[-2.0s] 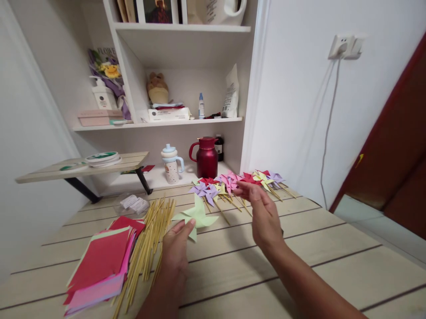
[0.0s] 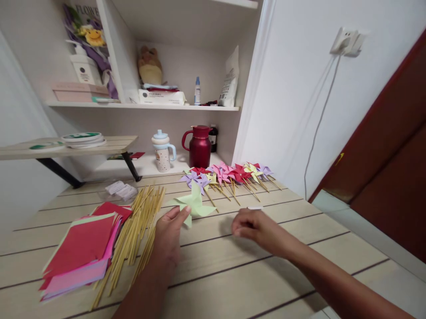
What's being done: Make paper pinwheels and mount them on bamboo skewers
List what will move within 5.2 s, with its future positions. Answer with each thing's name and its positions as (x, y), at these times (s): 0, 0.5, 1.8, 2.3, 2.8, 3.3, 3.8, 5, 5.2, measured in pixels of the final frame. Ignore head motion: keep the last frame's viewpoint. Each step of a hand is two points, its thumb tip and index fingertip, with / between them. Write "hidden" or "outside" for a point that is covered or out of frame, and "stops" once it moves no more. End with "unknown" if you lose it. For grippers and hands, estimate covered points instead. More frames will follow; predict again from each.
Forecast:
metal thumbtack: hidden (205, 254) (203, 259) (203, 262) (203, 262) (204, 264) hidden hidden (191, 212)
right hand: (236, 231)/(235, 236) (207, 253)/(205, 255) (207, 258)/(204, 259) (204, 263)/(202, 264) (206, 261)/(204, 264) (205, 259)/(204, 266) (207, 222)/(209, 228) (194, 209)/(194, 212) (195, 208)/(195, 212)

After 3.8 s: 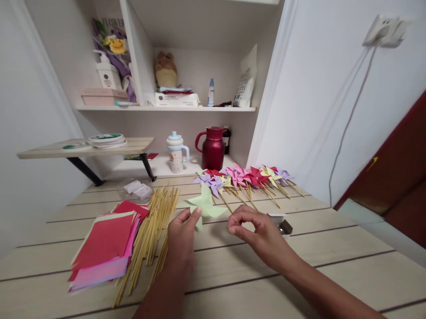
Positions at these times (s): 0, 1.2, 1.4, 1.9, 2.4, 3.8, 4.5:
light green paper pinwheel: (203, 206) (209, 202) (208, 203) (210, 203) (211, 203) (220, 209) (217, 207)
left hand: (203, 208)/(202, 207) (205, 210)/(204, 210) (206, 211)/(205, 211) (208, 212)/(208, 212) (207, 213)/(207, 213) (213, 219)/(216, 218) (215, 218)/(214, 213)
right hand: (228, 227)/(230, 233) (214, 212)/(214, 215) (215, 211)/(215, 215) (215, 211)/(215, 215) (215, 213)/(217, 216) (216, 215)/(228, 183) (217, 215)/(218, 197)

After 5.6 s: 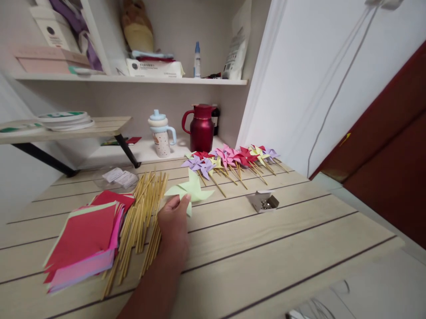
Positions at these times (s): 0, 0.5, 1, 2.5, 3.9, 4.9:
light green paper pinwheel: (191, 191) (195, 190) (201, 192) (200, 192) (200, 191) (197, 189)
small cardboard box of thumbtacks: (264, 202) (264, 202) (264, 202) (238, 196) (244, 195) (247, 196)
left hand: (191, 196)/(190, 202) (192, 194)/(190, 197) (199, 197)/(196, 200) (197, 195)/(196, 198) (198, 195)/(197, 196) (194, 193)/(192, 198)

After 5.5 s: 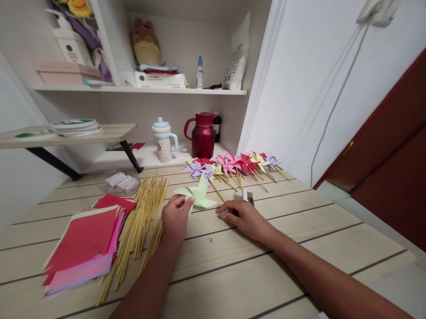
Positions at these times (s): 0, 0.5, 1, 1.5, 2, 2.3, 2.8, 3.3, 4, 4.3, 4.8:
right hand: (220, 217)/(218, 219) (209, 237)/(209, 238) (213, 236)/(210, 238) (209, 236)/(211, 232) (210, 225)/(214, 234) (209, 230)/(213, 236) (212, 235)/(208, 238) (212, 237)/(208, 238) (213, 237)/(206, 239) (208, 235)/(205, 238) (209, 237)/(205, 240)

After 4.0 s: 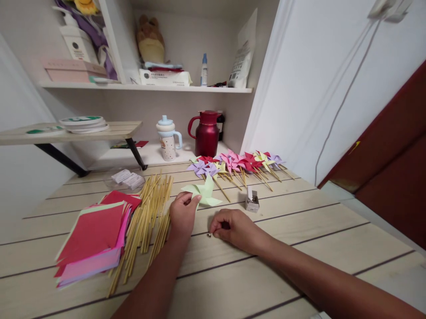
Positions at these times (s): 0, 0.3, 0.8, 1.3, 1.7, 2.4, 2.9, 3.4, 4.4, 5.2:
light green paper pinwheel: (204, 193) (204, 194) (203, 193) (204, 193) (204, 193) (204, 193) (204, 193) (204, 194) (202, 192) (214, 192)
metal thumbtack: (210, 235) (210, 235) (211, 236) (211, 237) (210, 236) (209, 238) (207, 238) (206, 240) (214, 208) (218, 204)
left hand: (199, 197)/(196, 205) (200, 197)/(197, 204) (200, 196)/(197, 205) (200, 197)/(197, 205) (200, 197)/(197, 205) (200, 197)/(197, 205) (200, 197)/(197, 205) (200, 197)/(198, 204) (199, 196)/(196, 205) (211, 200)/(209, 208)
right hand: (218, 233)/(211, 235) (214, 232)/(211, 234) (214, 234)/(210, 236) (216, 234)/(211, 237) (216, 235)/(211, 237) (212, 238)/(210, 239) (211, 237)/(209, 238) (206, 243)/(205, 238) (216, 208)/(215, 211) (219, 202)/(219, 203)

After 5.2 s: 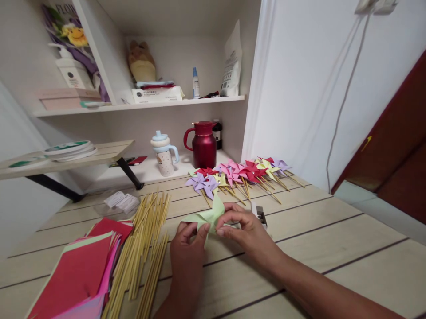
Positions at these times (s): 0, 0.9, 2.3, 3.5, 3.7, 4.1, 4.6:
light green paper pinwheel: (210, 216) (213, 220) (215, 223) (215, 228) (216, 227) (218, 228) (219, 231)
left hand: (208, 225)/(207, 234) (210, 229)/(209, 245) (210, 229)/(212, 228) (211, 232)/(211, 235) (210, 232)/(208, 229) (213, 232)/(209, 225) (212, 233)/(210, 228)
right hand: (216, 230)/(216, 231) (216, 229)/(216, 233) (216, 227)/(228, 192) (215, 234)/(215, 225) (215, 233)/(214, 225) (216, 232)/(216, 227) (218, 234)/(218, 227)

